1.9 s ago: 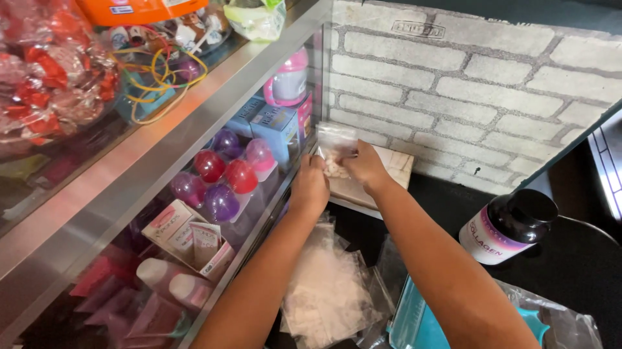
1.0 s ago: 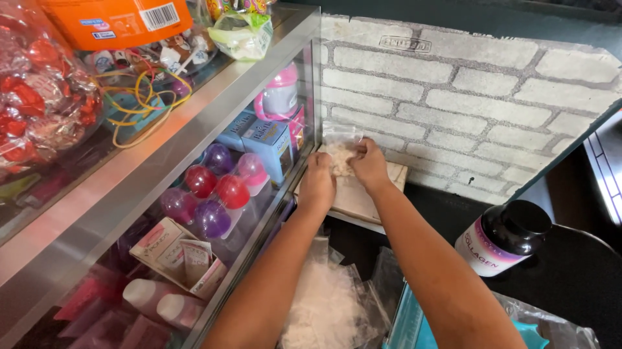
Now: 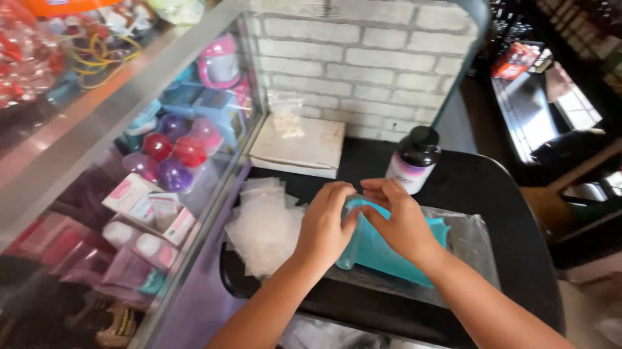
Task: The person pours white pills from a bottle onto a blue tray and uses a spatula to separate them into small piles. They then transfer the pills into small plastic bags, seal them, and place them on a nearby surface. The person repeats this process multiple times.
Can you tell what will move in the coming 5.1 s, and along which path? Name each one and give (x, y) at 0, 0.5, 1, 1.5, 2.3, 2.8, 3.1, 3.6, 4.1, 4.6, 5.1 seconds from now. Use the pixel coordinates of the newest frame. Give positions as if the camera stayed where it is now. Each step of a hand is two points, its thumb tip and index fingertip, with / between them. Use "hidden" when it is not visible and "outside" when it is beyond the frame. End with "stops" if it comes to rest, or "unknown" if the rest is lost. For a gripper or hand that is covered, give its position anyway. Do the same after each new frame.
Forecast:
dark collagen bottle: (412, 165) (408, 158) (406, 164) (405, 177) (411, 180) (410, 182) (410, 183) (410, 179) (403, 176) stops
black bottle cap: (424, 138) (419, 129) (417, 137) (415, 168) (449, 181) (439, 203) hidden hidden hidden hidden hidden
left hand: (357, 210)/(351, 191) (420, 186)/(404, 144) (432, 166)/(403, 128) (420, 189)/(412, 145) (421, 197)/(417, 147) (417, 200)/(425, 153) (415, 202)/(430, 155) (408, 202)/(434, 165) (401, 186)/(402, 158) (399, 192)/(404, 158) (399, 193)/(406, 157)
right hand: (364, 210)/(365, 184) (435, 166)/(446, 142) (406, 141)/(442, 114) (422, 182)/(420, 142) (446, 193)/(456, 156) (428, 212)/(432, 189) (449, 181)/(439, 174) (443, 167)/(419, 169) (420, 181)/(427, 166) (410, 189)/(432, 165) (408, 191)/(433, 165)

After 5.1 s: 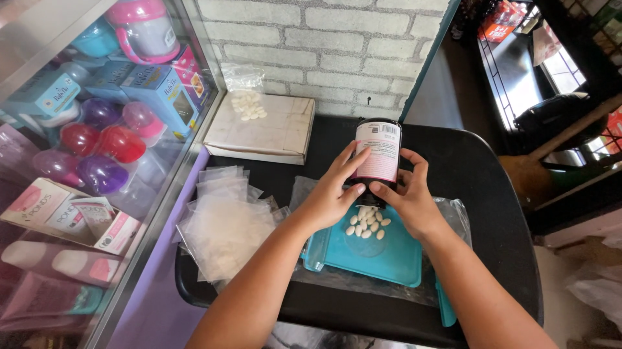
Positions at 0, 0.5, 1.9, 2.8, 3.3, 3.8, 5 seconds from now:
black bottle cap: hidden hidden (407, 182) (383, 140) (374, 145) (373, 142) (382, 141)
spatula with teal handle: (440, 288) (440, 288) (440, 288) (440, 288) (440, 288) (440, 288) (465, 289)
left hand: (363, 188)/(370, 148) (367, 182)/(371, 150) (383, 177)/(357, 133) (382, 184)/(357, 132) (378, 184)/(358, 133) (379, 184)/(358, 134) (442, 268)/(445, 263)
right hand: (374, 185)/(403, 153) (376, 180)/(404, 152) (398, 183)/(401, 165) (379, 147)/(404, 137) (376, 159)/(357, 130) (366, 150)/(363, 118) (456, 259)/(455, 248)

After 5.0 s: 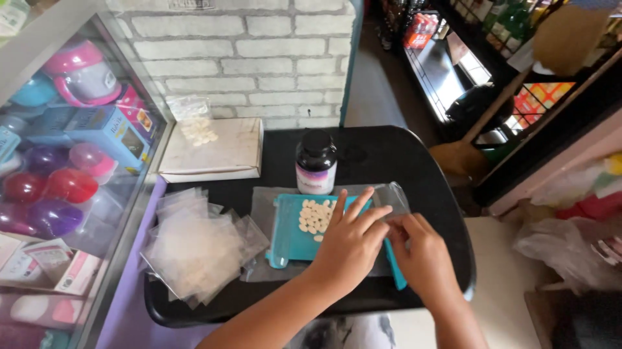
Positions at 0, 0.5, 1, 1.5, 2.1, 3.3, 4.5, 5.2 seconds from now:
blue pill counting tray: (319, 229) (319, 229) (319, 229) (328, 229) (335, 234) stops
spatula with teal handle: (390, 244) (387, 233) (384, 220) (371, 213) (390, 214) (340, 256) (327, 277) (329, 268)
left hand: (379, 236)/(380, 231) (382, 254)/(386, 248) (349, 244)/(347, 240) (287, 249)/(286, 238) (303, 259)/(299, 246) (302, 214)/(299, 198) (286, 206)/(291, 197) (288, 207)/(293, 200)
right hand: (392, 227)/(390, 218) (388, 257)/(399, 245) (392, 246)/(403, 238) (369, 239)/(382, 227) (386, 241)/(400, 231) (330, 266)/(330, 267) (321, 297)/(324, 294) (321, 283)/(321, 282)

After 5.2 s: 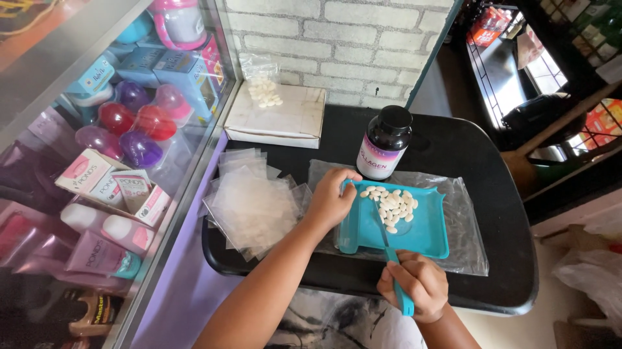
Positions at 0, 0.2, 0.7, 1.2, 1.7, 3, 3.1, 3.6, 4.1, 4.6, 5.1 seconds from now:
spatula with teal handle: (390, 251) (385, 243) (381, 244) (393, 240) (381, 242) (386, 244) (383, 242) (396, 251) (403, 254) (385, 245) (376, 247)
pile of white pills: (393, 206) (394, 206) (396, 205) (400, 205) (406, 208) stops
right hand: (385, 263)/(391, 261) (382, 258)/(387, 256) (378, 260)/(381, 260) (392, 258)/(392, 252) (380, 259)/(384, 246) (382, 261)/(387, 249) (382, 262)/(385, 248) (391, 274)/(389, 266) (402, 272)/(402, 264) (384, 263)/(383, 255) (375, 269)/(374, 262)

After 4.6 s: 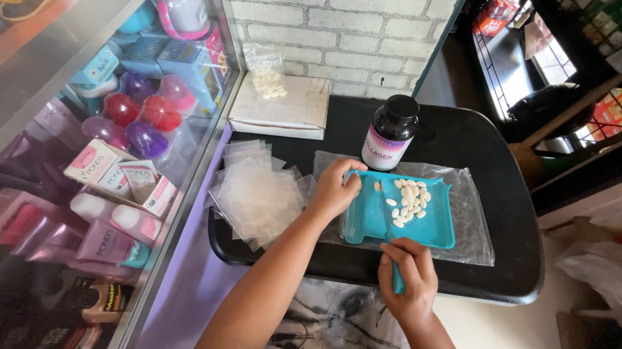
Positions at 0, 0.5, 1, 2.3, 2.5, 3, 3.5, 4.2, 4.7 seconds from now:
spatula with teal handle: (390, 236) (380, 238) (404, 249) (418, 281) (408, 270) (379, 256) (418, 283) (393, 273) (378, 257)
right hand: (388, 254)/(387, 245) (378, 259)/(378, 252) (402, 270)/(401, 265) (417, 307)/(415, 303) (406, 294)/(405, 289) (380, 281)/(378, 274) (418, 309)/(416, 307) (393, 298)/(392, 295) (377, 284)/(376, 277)

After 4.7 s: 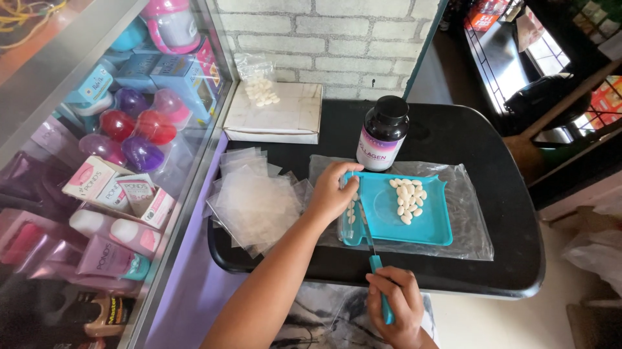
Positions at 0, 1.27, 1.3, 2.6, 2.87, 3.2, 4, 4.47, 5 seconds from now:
spatula with teal handle: (374, 256) (398, 234) (397, 234) (401, 233) (398, 233) (377, 238) (384, 230) (476, 229) (462, 229)
left hand: (356, 178)/(361, 166) (354, 178)/(360, 167) (354, 178)/(360, 168) (355, 178)/(361, 167) (355, 179)/(360, 167) (354, 178)/(360, 167) (358, 188)/(366, 170) (451, 254)/(471, 228) (448, 254)/(462, 230)
right hand: (374, 283)/(373, 276) (397, 248)/(392, 242) (395, 248)/(391, 242) (400, 249)/(395, 242) (397, 247)/(393, 242) (383, 255)/(377, 245) (387, 251)/(387, 244) (468, 254)/(477, 246) (454, 258)/(463, 235)

